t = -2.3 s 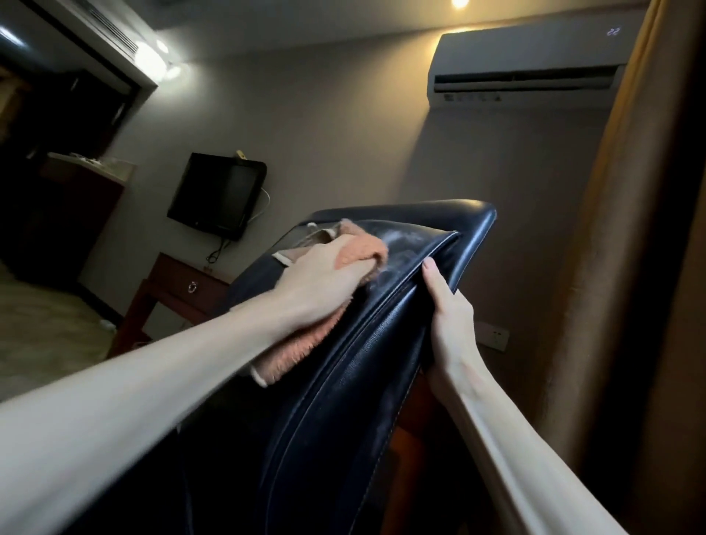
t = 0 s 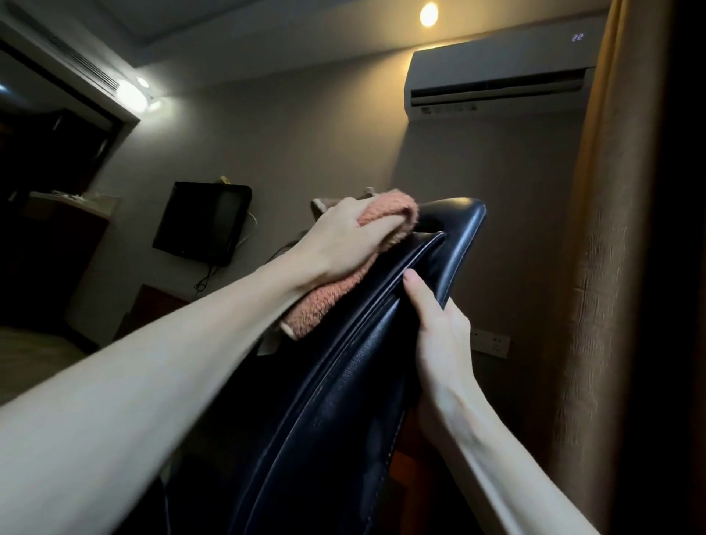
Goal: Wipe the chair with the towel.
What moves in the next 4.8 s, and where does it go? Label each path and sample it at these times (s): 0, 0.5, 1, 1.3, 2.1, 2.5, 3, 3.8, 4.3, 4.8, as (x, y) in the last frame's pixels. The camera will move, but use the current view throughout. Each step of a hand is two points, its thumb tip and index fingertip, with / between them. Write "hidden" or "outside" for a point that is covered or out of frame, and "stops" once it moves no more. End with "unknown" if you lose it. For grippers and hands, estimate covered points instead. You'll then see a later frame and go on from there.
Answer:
pink towel: (353, 259) (299, 302) (233, 353) (197, 415) (172, 388) (248, 313) outside outside outside hidden
black leather swivel chair: (320, 386) (278, 398) (289, 417) (238, 467) (274, 409) (284, 411) outside outside outside outside
right hand: (403, 273)/(390, 275) (395, 266)/(387, 270) (411, 268)/(450, 239) (309, 296)/(322, 300) (296, 283)/(334, 256) (300, 292)/(335, 250) (236, 333)/(273, 309) (186, 340)/(228, 331) (217, 442)/(238, 436) outside

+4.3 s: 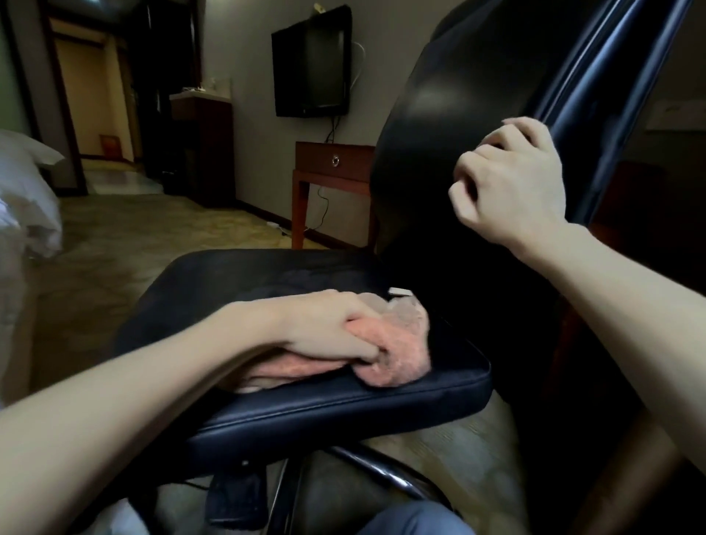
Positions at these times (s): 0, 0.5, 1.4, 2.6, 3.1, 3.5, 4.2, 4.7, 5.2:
pink towel: (364, 347) (221, 368) (322, 325) (434, 298) (321, 390) (428, 306) (283, 280) (342, 272) (230, 365)
black leather swivel chair: (425, 270) (380, 250) (353, 259) (354, 286) (357, 278) (347, 295) (355, 331) (324, 286) (353, 252)
left hand: (375, 358)/(388, 357) (249, 372)/(256, 340) (254, 310)/(258, 296) (200, 322)/(208, 303) (194, 328)/(198, 305) (178, 351)/(183, 313) (166, 322)/(182, 298) (147, 268)/(143, 275) (142, 279)/(139, 282)
right hand: (468, 171)/(474, 175) (339, 285)/(335, 285) (307, 319)/(321, 298) (436, 304)/(433, 289) (300, 407)/(315, 318) (435, 310)/(449, 307) (296, 272)/(298, 234) (320, 271)/(336, 251) (228, 396)/(199, 358)

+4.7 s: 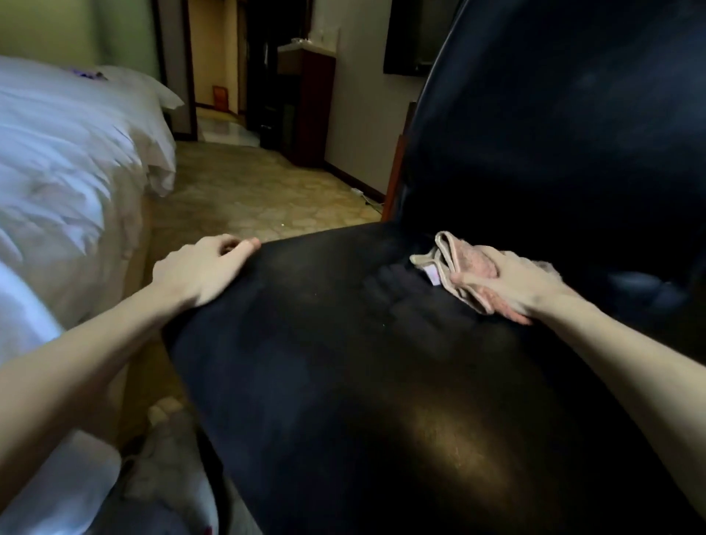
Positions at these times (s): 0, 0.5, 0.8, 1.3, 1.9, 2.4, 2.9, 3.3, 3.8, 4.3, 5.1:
pink towel: (474, 276) (370, 423) (451, 210) (414, 261) (498, 319) (506, 298) (296, 474) (235, 456) (265, 376) (311, 284) outside
black leather swivel chair: (452, 292) (506, 256) (503, 288) (457, 277) (494, 267) (466, 275) (472, 282) (468, 289) (449, 265) (406, 251) (308, 195)
left hand: (256, 235)/(248, 240) (251, 250)/(244, 248) (244, 251)/(241, 247) (232, 247)/(234, 250) (223, 246)/(227, 261) (187, 236)/(227, 281) (186, 245)/(226, 288) (164, 261)/(222, 312) (169, 245)/(223, 273) (313, 365)/(265, 322) (73, 213)/(99, 185)
right hand: (450, 271)/(467, 246) (364, 474)/(329, 402) (434, 221)/(441, 154) (396, 255)/(417, 230) (497, 313)/(491, 245) (492, 305)/(507, 273) outside/(304, 512) (209, 534)/(197, 393) (246, 429)/(277, 342) (302, 287)/(328, 254) outside/(164, 456)

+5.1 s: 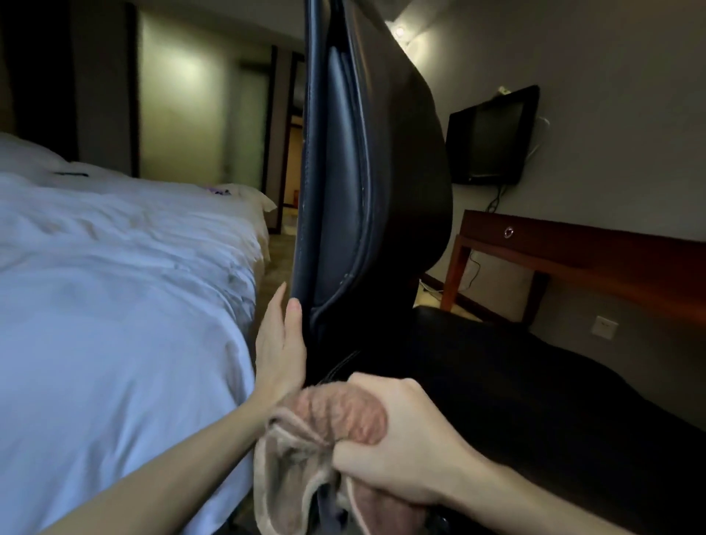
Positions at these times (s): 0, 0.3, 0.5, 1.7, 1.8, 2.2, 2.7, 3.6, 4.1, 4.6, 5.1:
pink towel: (325, 447) (491, 123) (416, 62) (372, 127) (389, 187) (460, 121) (316, 15) (364, 143) (391, 351) (684, 230) hidden
black leather swivel chair: (403, 292) (396, 271) (387, 252) (372, 216) (377, 216) (385, 187) (381, 188) (382, 263) (387, 266) (459, 124) (605, 131)
left hand: (291, 299)/(286, 283) (276, 221)/(315, 224) (294, 192)/(331, 207) (275, 208)/(307, 223) (290, 204)/(322, 217) (309, 92)/(335, 115) (308, 85)/(329, 103) (224, 91)/(315, 137) (257, 58)/(331, 113) (596, 215)/(590, 82) (688, 312)/outside
right hand: (336, 449)/(346, 420) (494, 125)/(519, 120) (421, 40)/(444, 38) (379, 122)/(390, 105) (399, 176)/(392, 165) (463, 98)/(478, 107) outside (359, 163)/(369, 110) (419, 450)/(376, 406) outside/(687, 139) unknown

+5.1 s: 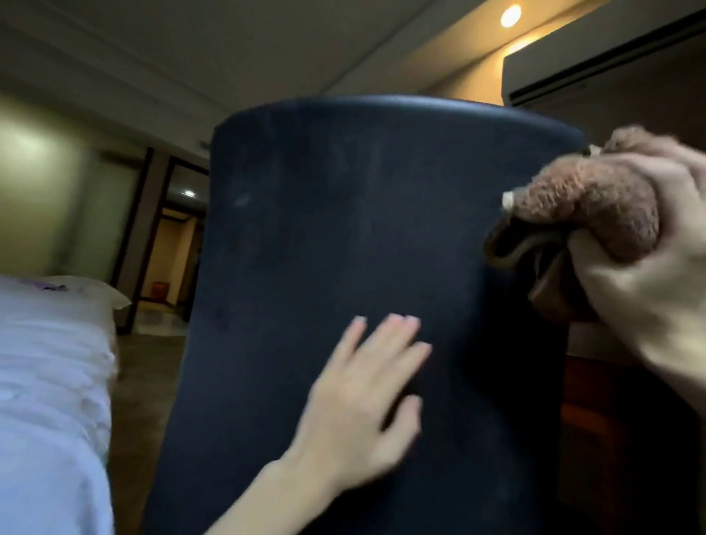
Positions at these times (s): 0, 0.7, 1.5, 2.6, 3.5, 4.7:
pink towel: (579, 221) (338, 106) (308, 174) (305, 248) (271, 514) (252, 449)
black leather swivel chair: (370, 309) (402, 324) (396, 333) (401, 317) (393, 337) (362, 397)
left hand: (407, 394)/(415, 342) (203, 385)/(250, 409) (220, 357)/(257, 374) (204, 310)/(257, 318) (167, 314)/(263, 325) (147, 364)/(239, 384)
right hand: (579, 226)/(581, 172) (319, 104)/(339, 57) (277, 217)/(269, 140) (281, 339)/(251, 283) outside/(225, 534) (221, 526)/(203, 491)

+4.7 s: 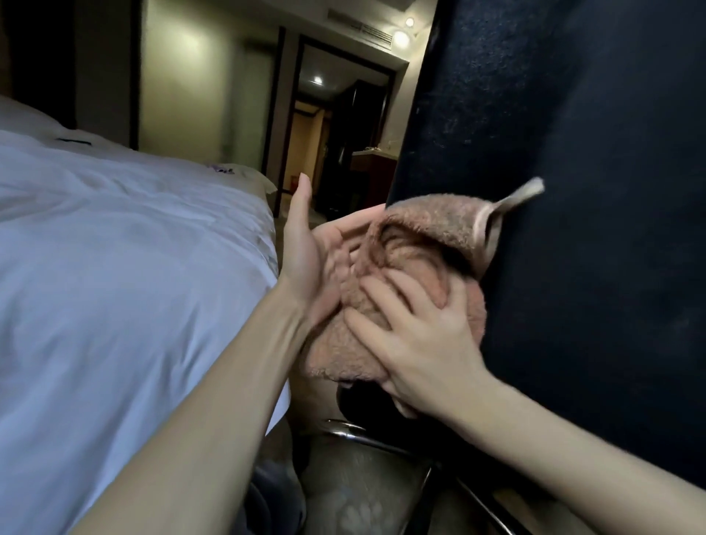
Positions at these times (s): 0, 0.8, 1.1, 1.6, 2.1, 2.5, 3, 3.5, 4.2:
pink towel: (408, 281) outside outside outside (575, 141) outside (561, 257) (469, 369) outside
black leather swivel chair: (552, 243) (646, 164) (647, 169) (675, 133) outside (679, 140) (658, 205) (648, 180) (670, 139)
left hand: (314, 177)/(395, 219) (401, 201)/(399, 204) (399, 200)/(403, 207) (396, 203)/(392, 210) (465, 140)/(451, 84) outside (496, 209)/(507, 152) (438, 216)/(475, 176) (552, 32)/(552, 13)
right hand: (380, 338)/(363, 307) outside outside unknown

